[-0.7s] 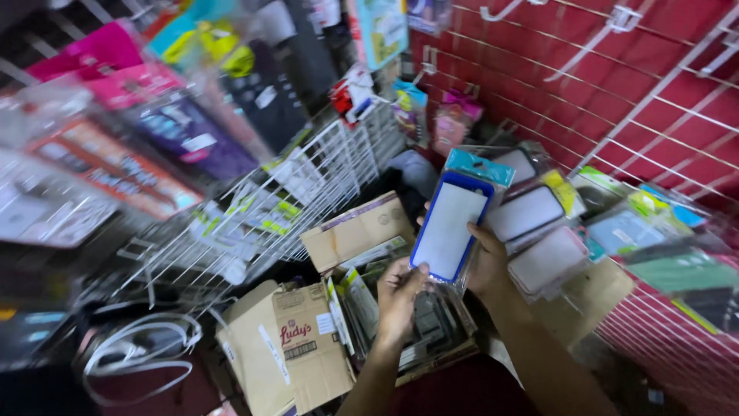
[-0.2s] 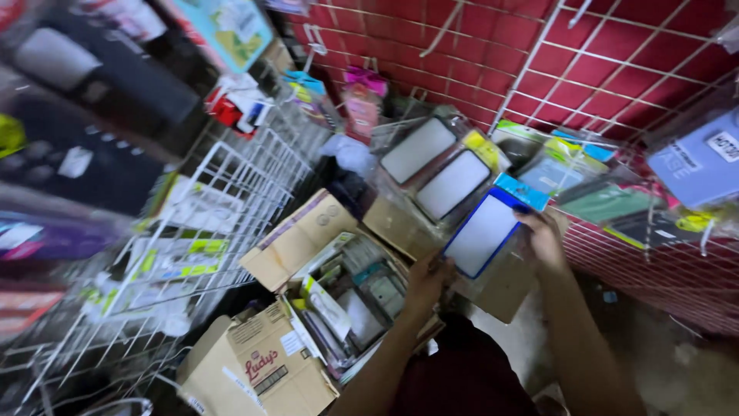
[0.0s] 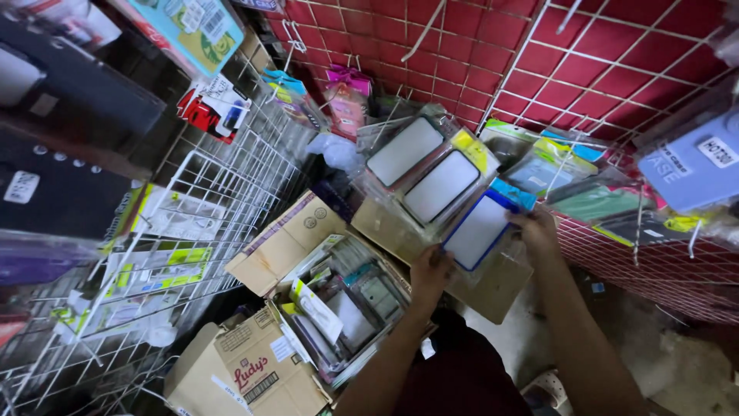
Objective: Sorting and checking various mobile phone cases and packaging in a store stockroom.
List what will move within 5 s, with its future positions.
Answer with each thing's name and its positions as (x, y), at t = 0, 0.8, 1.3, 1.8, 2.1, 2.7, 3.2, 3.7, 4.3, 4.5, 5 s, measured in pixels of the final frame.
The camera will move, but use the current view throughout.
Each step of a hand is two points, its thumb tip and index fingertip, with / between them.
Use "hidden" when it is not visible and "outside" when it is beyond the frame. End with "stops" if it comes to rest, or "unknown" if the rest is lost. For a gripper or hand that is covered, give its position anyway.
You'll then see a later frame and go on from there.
packaged blue-rimmed phone case: (479, 229) (468, 216) (455, 222) stops
packaged dark-rimmed phone case: (378, 296) (378, 296) (378, 296) (378, 296) (373, 292) (336, 265) (307, 249) (311, 237) (322, 241) (319, 243) (318, 326)
clear case bag with teal header: (374, 291) (374, 291) (374, 291) (374, 291) (370, 288) (334, 259) (305, 237) (311, 222) (315, 209) (313, 215) (322, 201)
left hand: (451, 253)/(447, 248) (455, 265)/(445, 245) (361, 306)/(358, 299) (362, 332)/(364, 327) (366, 337)/(366, 328) (334, 313)/(322, 297) (321, 315)/(296, 292) (310, 310)/(298, 309) (315, 312)/(315, 307) (311, 302)/(315, 298) (282, 367)/(284, 357)
right hand: (508, 214)/(511, 210) (500, 214)/(540, 193) (396, 266)/(394, 257) (384, 295)/(391, 287) (377, 299)/(375, 264) (338, 268)/(338, 253) (317, 245)/(277, 231) (342, 198)/(282, 208) (347, 193)/(282, 208) (333, 215)/(294, 194) (333, 188)/(311, 174)

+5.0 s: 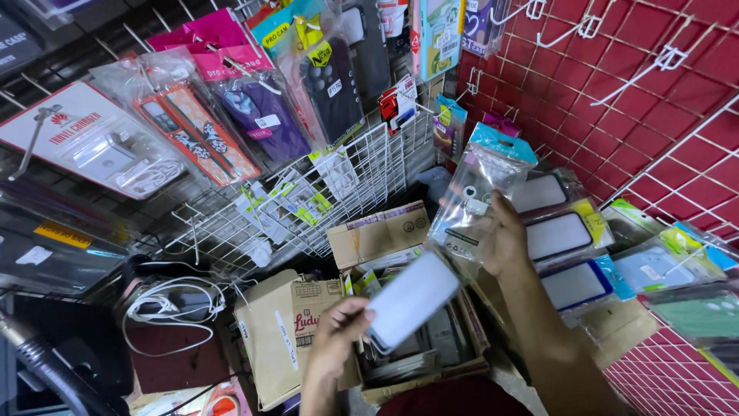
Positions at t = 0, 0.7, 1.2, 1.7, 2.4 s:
packaged dark-rimmed phone case: (413, 300) (457, 226) (480, 237) (550, 314) (567, 307)
clear case bag with teal header: (479, 199) (461, 218) (485, 230) (557, 311) (574, 305)
left hand: (372, 314)/(375, 309) (427, 256)/(418, 246) (442, 270)/(440, 261) (510, 319)/(503, 313) (520, 322)/(515, 312)
right hand: (497, 191)/(475, 177) (468, 232)/(440, 206) (491, 242)/(466, 218) (596, 315)/(594, 306) (607, 307)/(630, 298)

